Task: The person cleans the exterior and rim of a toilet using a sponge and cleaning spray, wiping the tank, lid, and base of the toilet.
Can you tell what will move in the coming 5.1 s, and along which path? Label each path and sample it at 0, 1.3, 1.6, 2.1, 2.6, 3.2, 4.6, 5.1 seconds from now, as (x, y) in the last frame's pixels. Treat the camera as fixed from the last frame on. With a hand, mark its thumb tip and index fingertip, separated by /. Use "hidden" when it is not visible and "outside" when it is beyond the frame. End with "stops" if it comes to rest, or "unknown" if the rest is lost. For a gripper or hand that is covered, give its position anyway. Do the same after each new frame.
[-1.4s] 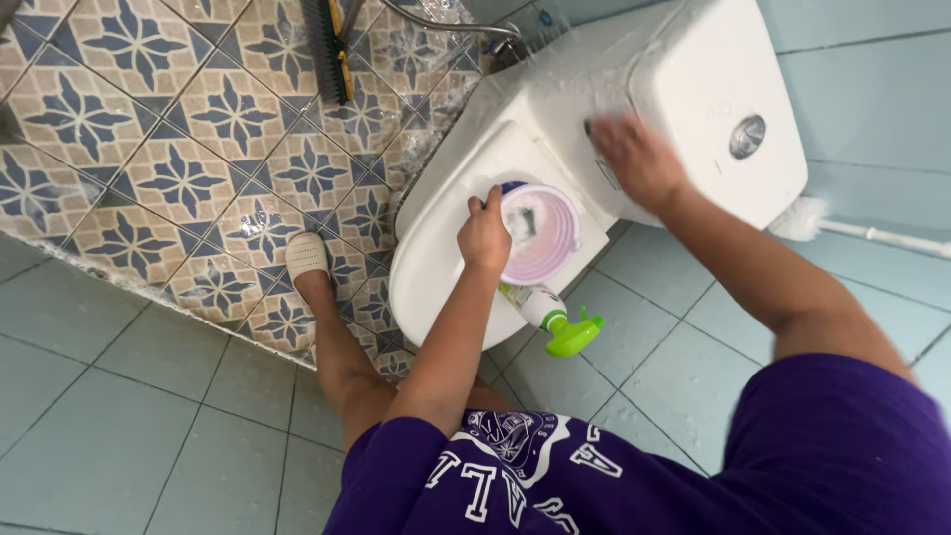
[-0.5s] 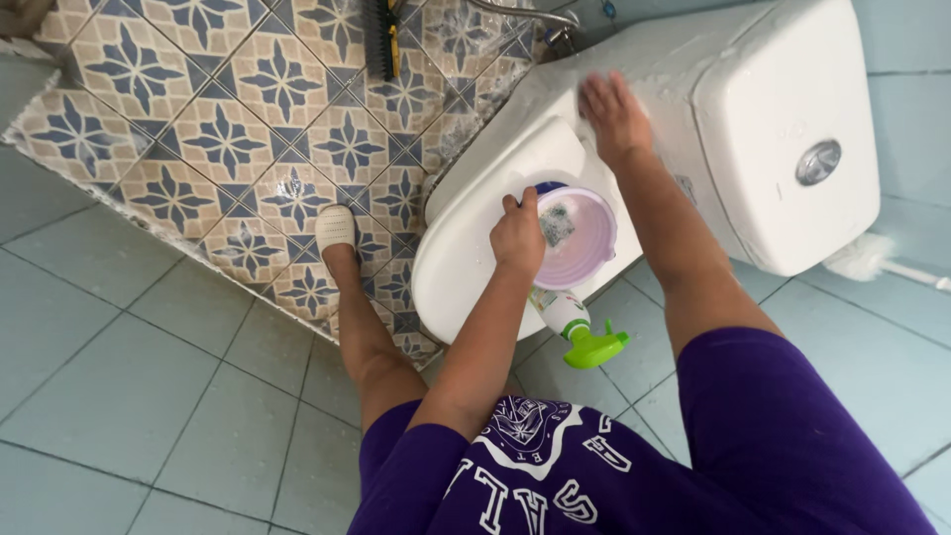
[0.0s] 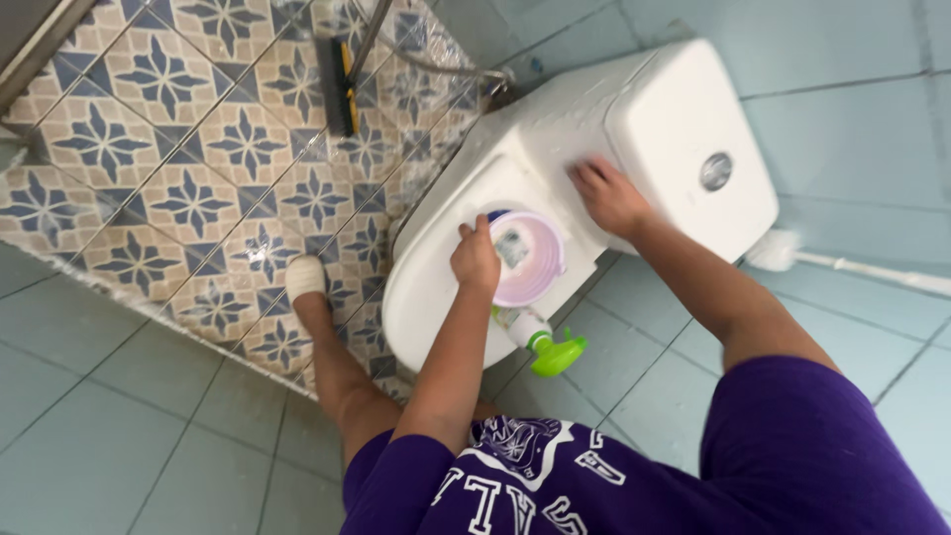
dark green scouring sponge: (576, 174) (639, 123) (513, 254) (537, 195) (433, 258) (435, 323) (570, 239) (561, 243)
small lilac bucket: (520, 257) (521, 249) (525, 248) (458, 257) (357, 262) (381, 255) (512, 244) (512, 244)
spray bottle with green trigger: (532, 334) (532, 334) (532, 334) (532, 334) (532, 334) (532, 334) (501, 326) (497, 322)
left hand: (484, 251)/(483, 222) (493, 245)/(482, 207) (494, 269)/(475, 225) (427, 281)/(428, 271) (320, 287)/(319, 274) (340, 275)/(344, 262) (509, 348)/(518, 322) (505, 342)/(511, 307)
right hand: (593, 201)/(587, 180) (642, 169)/(650, 145) (520, 262)/(512, 253) (544, 200)/(539, 193) (415, 267)/(444, 236) (414, 333)/(445, 313) (549, 248)/(568, 230) (561, 248)/(566, 241)

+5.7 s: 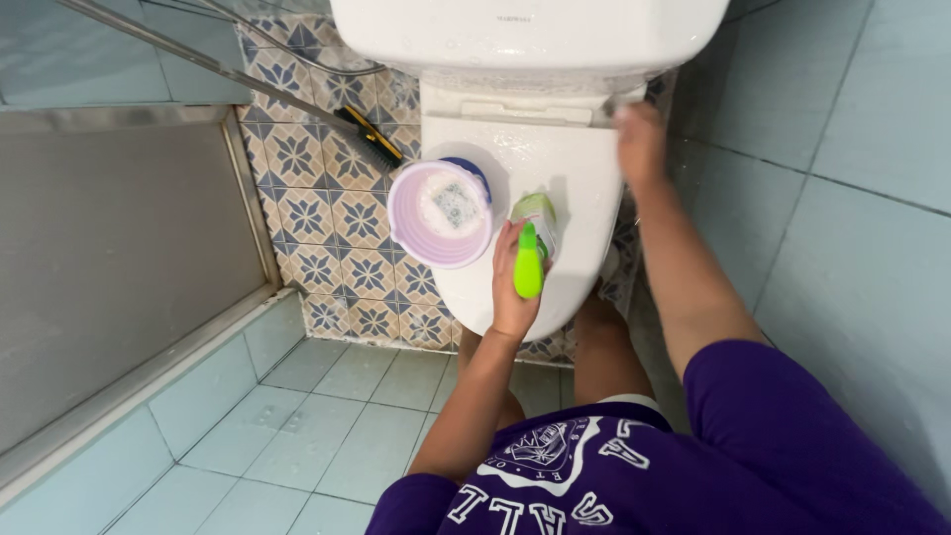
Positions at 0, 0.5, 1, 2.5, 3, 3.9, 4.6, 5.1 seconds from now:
dark green scouring sponge: (620, 107) (565, 196) (565, 196) (550, 192) (569, 100) (578, 106) (594, 102) (456, 91)
spray bottle with green trigger: (532, 241) (548, 230) (620, 239) (539, 242) (528, 223) stops
left hand: (546, 262)/(534, 236) (548, 258)/(535, 211) (587, 280)/(572, 249) (550, 257)/(535, 229) (545, 232)/(531, 210) stops
right hand: (619, 122)/(620, 112) (532, 244)/(533, 191) (610, 201)/(617, 186) (566, 222)/(555, 197) (564, 108)/(565, 106) (591, 121)/(583, 110) (607, 111)/(604, 106) (466, 118)/(444, 115)

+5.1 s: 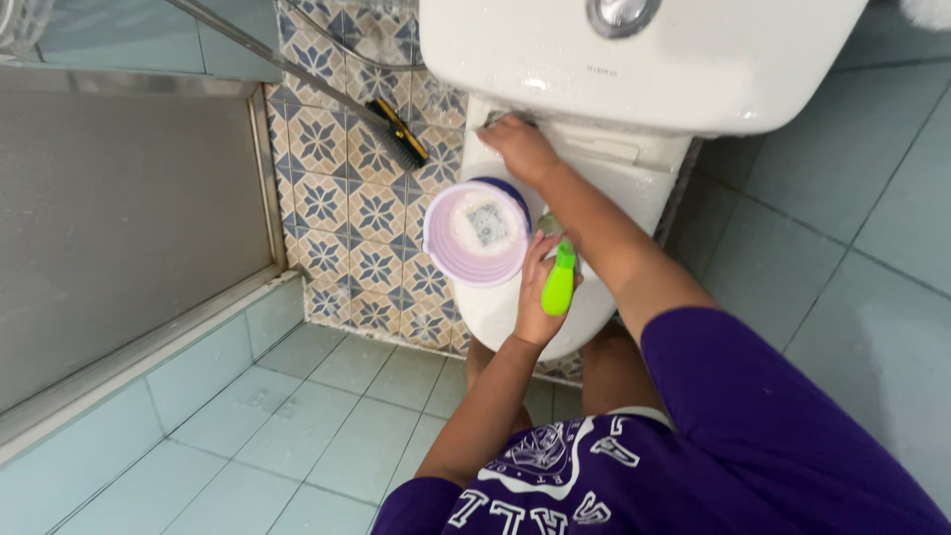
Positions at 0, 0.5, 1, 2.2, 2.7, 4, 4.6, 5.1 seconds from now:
dark green scouring sponge: (505, 119) (671, 159) (646, 153) (490, 126) (509, 125) (655, 157) (687, 171) hidden
left hand: (577, 280)/(571, 260) (581, 279)/(573, 259) (579, 280)/(569, 260) (579, 284)/(564, 265) (577, 285)/(569, 266) (578, 286)/(571, 265) (571, 285)/(550, 248) (526, 340)/(512, 308)
right hand: (511, 146)/(489, 140) (679, 171)/(664, 153) (651, 161)/(651, 155) (485, 155)/(482, 129) (525, 154)/(515, 145) (671, 201)/(680, 184) (687, 167)/(698, 160) (625, 296)/(602, 282)

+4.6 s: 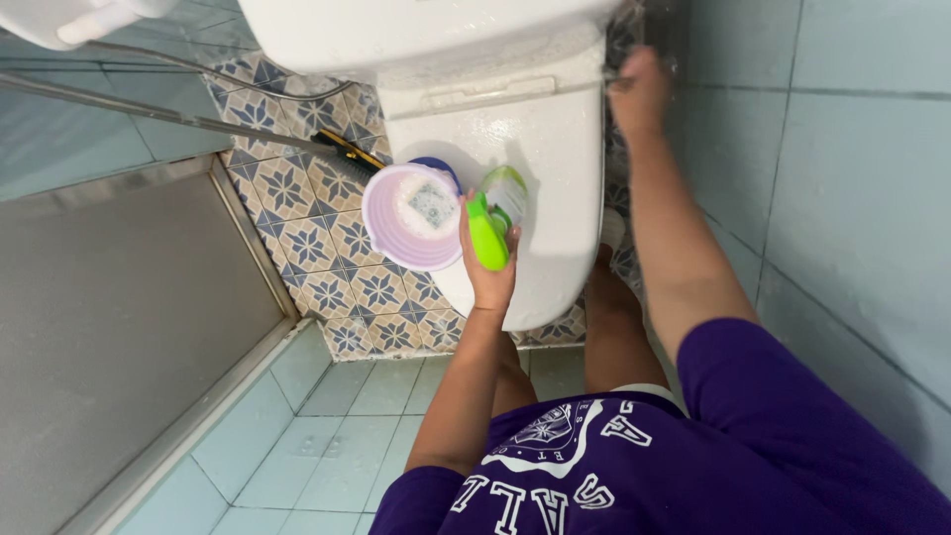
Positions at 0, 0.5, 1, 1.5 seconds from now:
left hand: (516, 229)/(478, 198) (499, 301)/(472, 273) (463, 312)/(438, 291) (420, 251)/(416, 237)
right hand: (614, 73)/(623, 61) (604, 229)/(579, 223) (591, 229)/(601, 208) (522, 263)/(519, 240)

